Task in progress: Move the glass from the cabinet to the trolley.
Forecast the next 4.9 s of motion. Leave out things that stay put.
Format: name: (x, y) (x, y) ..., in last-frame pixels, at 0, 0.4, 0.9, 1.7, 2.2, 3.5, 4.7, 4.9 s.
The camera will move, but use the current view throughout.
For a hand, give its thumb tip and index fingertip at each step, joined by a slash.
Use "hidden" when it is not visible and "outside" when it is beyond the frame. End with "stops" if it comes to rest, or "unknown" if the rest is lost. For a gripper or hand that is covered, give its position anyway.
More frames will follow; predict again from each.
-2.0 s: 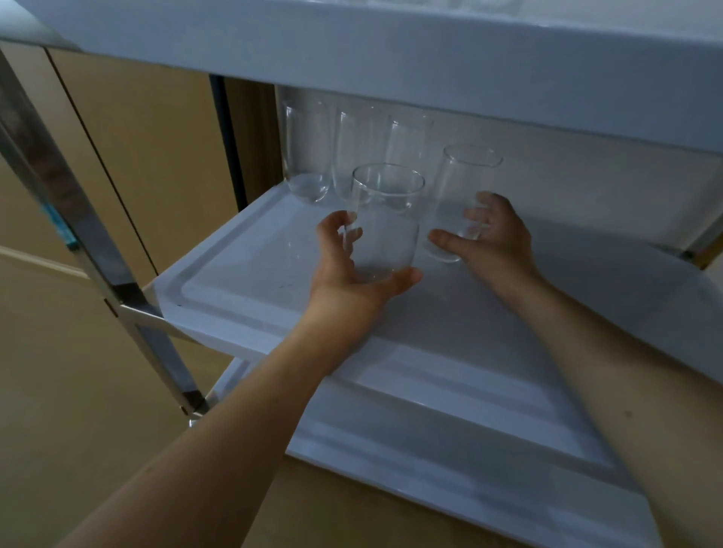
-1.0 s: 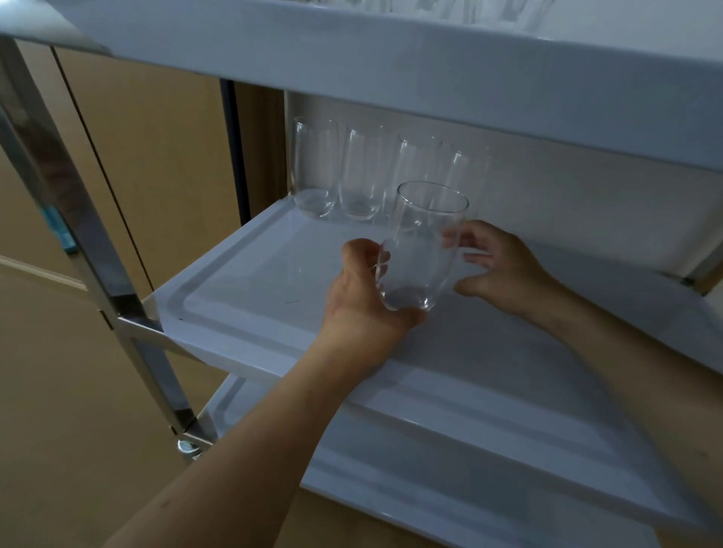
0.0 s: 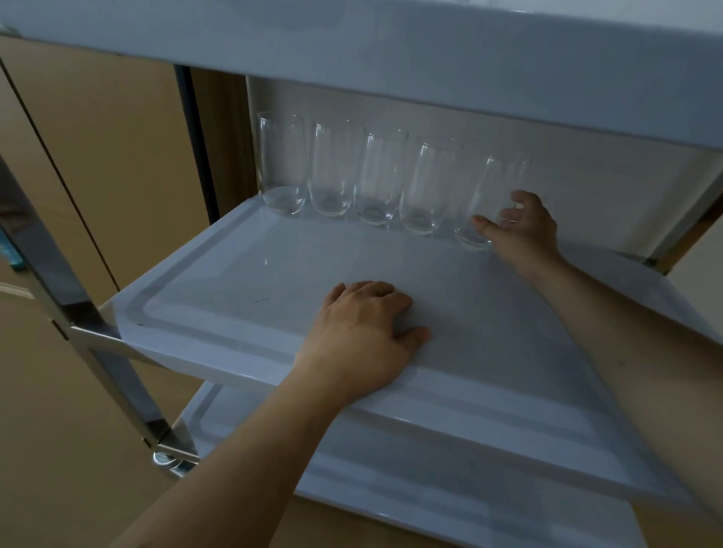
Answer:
left hand: (429, 324)/(411, 299) (428, 324)/(411, 295) (425, 321)/(402, 311) unknown
right hand: (470, 216)/(509, 194) (450, 228)/(501, 201) (447, 300)/(478, 268) unknown

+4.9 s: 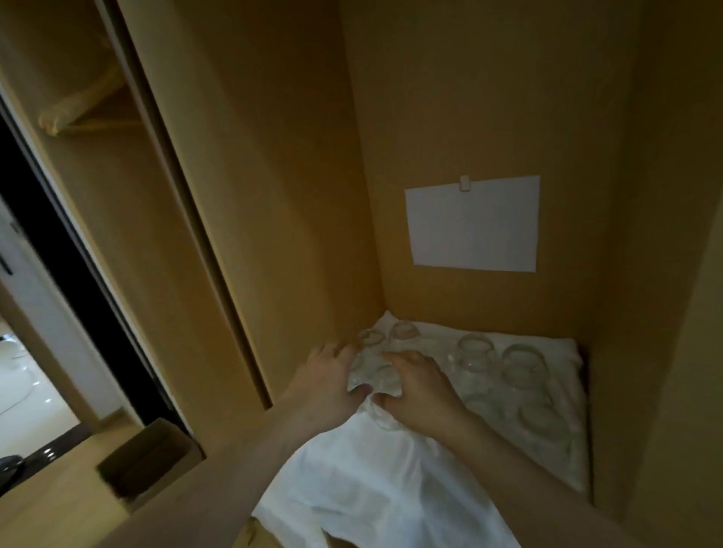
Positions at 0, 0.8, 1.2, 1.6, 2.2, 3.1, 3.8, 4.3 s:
dimpled glass mug with handle: (372, 341) (371, 333) (373, 327) (373, 257) (352, 276) (335, 435) hidden hidden
tall clear glass: (404, 336) (398, 326) (405, 317) (449, 261) (458, 271) outside hidden hidden
left hand: (373, 384)/(362, 350) (384, 336)/(376, 330) (389, 335)/(383, 321) (387, 254)/(372, 250) (343, 262)/(362, 274) (347, 412)/(376, 447) unknown
right hand: (371, 392)/(387, 353) (383, 342)/(402, 316) (391, 339)/(410, 309) (421, 272)/(463, 246) (429, 296)/(502, 276) outside unknown

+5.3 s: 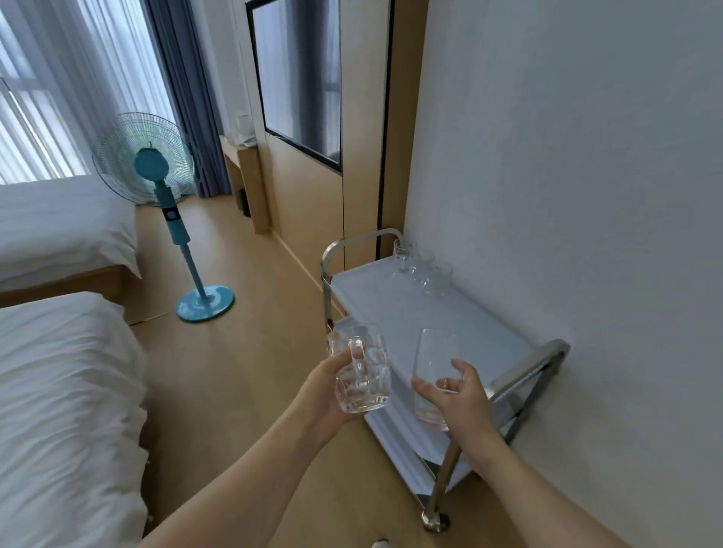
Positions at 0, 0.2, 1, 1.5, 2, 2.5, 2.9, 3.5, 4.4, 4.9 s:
dimpled glass mug with handle: (360, 368) (366, 333) (408, 313) (437, 323) (455, 312) (464, 301) stops
tall clear glass: (435, 376) (431, 339) (456, 302) (452, 298) (448, 287) (446, 277) (429, 282) (359, 320) (359, 353) (386, 352)
left hand: (366, 354)/(380, 359) (376, 320)/(382, 322) (415, 309)/(405, 283) (426, 314)/(443, 286) (444, 305)/(463, 283) (455, 297)/(470, 270) (439, 286)/(449, 269) (357, 330)/(366, 317) (363, 354)/(369, 348) (393, 350)/(400, 344)
right hand: (414, 378)/(449, 358) (412, 341)/(443, 329) (442, 309)/(470, 312) (440, 308)/(472, 317) (438, 297)/(469, 309) (435, 288)/(464, 299) (419, 294)/(450, 303) (351, 331)/(385, 339) (355, 356)/(383, 359) (383, 356)/(406, 354)

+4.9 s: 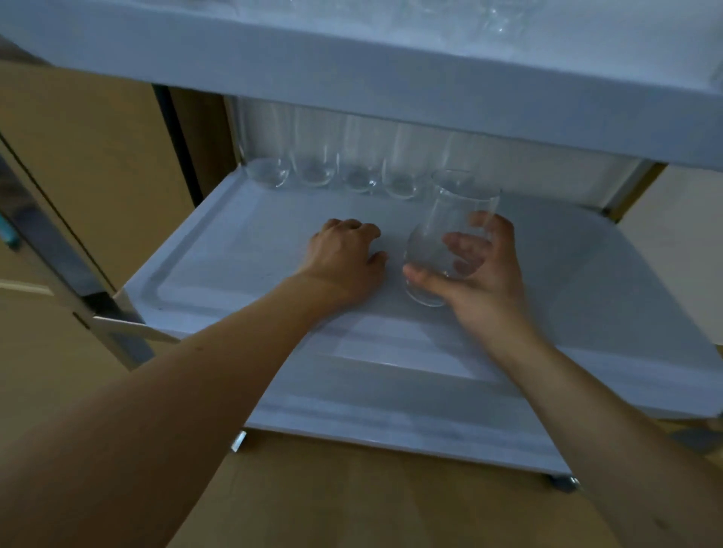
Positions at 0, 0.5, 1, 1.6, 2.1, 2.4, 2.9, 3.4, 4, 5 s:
tall clear glass: (448, 238) (509, 193) (505, 169) (498, 195) hidden hidden hidden hidden hidden hidden
left hand: (382, 250)/(375, 229) (437, 259)/(415, 259) (440, 267)/(414, 259) (442, 265)/(412, 260) (485, 279)/(429, 232) unknown
right hand: (403, 269)/(463, 221) (471, 218)/(525, 194) (477, 185)/(526, 166) (450, 275)/(478, 246) (635, 340)/(621, 278) unknown

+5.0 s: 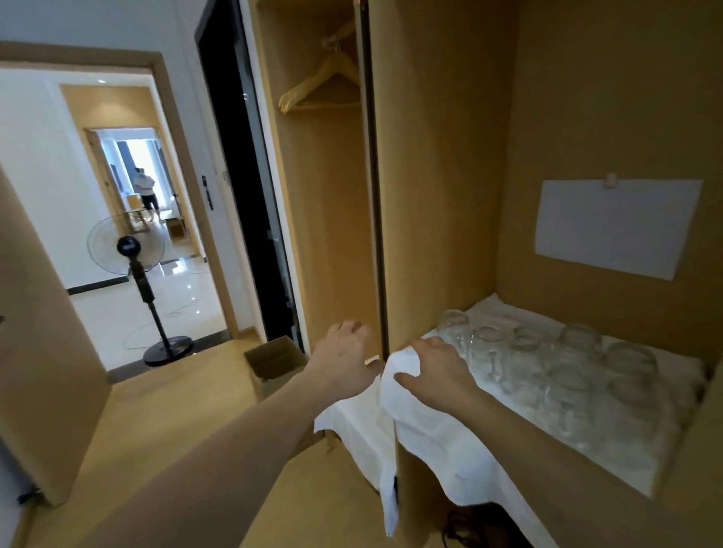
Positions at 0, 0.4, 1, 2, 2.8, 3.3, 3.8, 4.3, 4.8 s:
dimpled glass mug with handle: hidden hidden hidden (525, 333) (504, 223) (486, 251) (598, 317) hidden hidden
dimpled glass mug with handle: (578, 347) (578, 347) (578, 347) (578, 342) (595, 241) (568, 286) outside hidden hidden
left hand: (383, 358)/(369, 328) (445, 343)/(444, 320) (506, 307)/(513, 289) (516, 340)/(550, 333) (500, 221)/(504, 224) (470, 259)/(503, 258) (545, 326)/(654, 339) unknown
right hand: (395, 371)/(408, 342) (451, 346)/(462, 333) (545, 305)/(580, 298) (550, 337)/(573, 325) (598, 232)/(600, 236) (535, 287)/(552, 282) (670, 462)/outside unknown

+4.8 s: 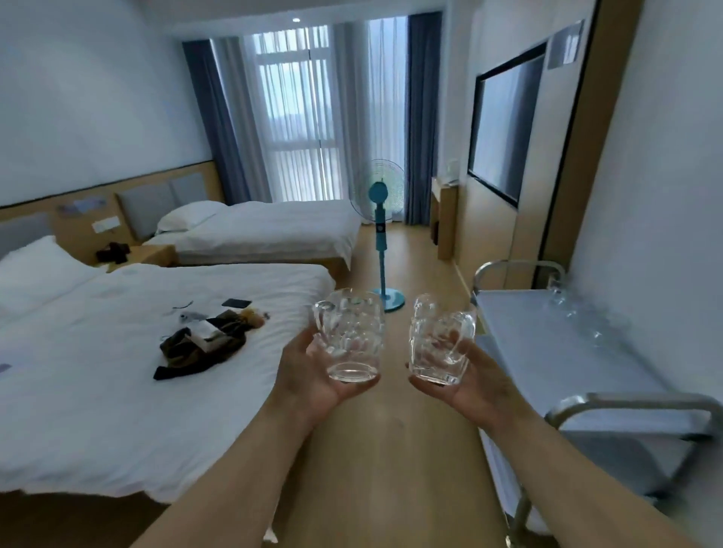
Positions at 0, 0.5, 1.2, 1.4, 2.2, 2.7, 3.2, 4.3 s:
dimpled glass mug with handle: (350, 337) (413, 294) (472, 287) (488, 292) (541, 304) (556, 315) (566, 327) (582, 353)
dimpled glass mug with handle: (439, 341) (477, 312) (514, 287) (531, 296) (561, 312) (591, 325) (622, 333) (622, 327)
left hand: (331, 319)/(356, 322) (416, 278)/(430, 292) (486, 291)/(483, 284) (502, 294)/(491, 284) (540, 309)/(546, 298) (549, 317)/(562, 314) (555, 334)/(572, 323) (579, 326)/(607, 328)
right hand: (446, 347)/(432, 335) (481, 309)/(477, 307) (515, 286)/(519, 292) (530, 292)/(534, 303) (568, 314)/(571, 324) (575, 333)/(614, 347) (599, 346)/(646, 354) (561, 347)/(611, 359)

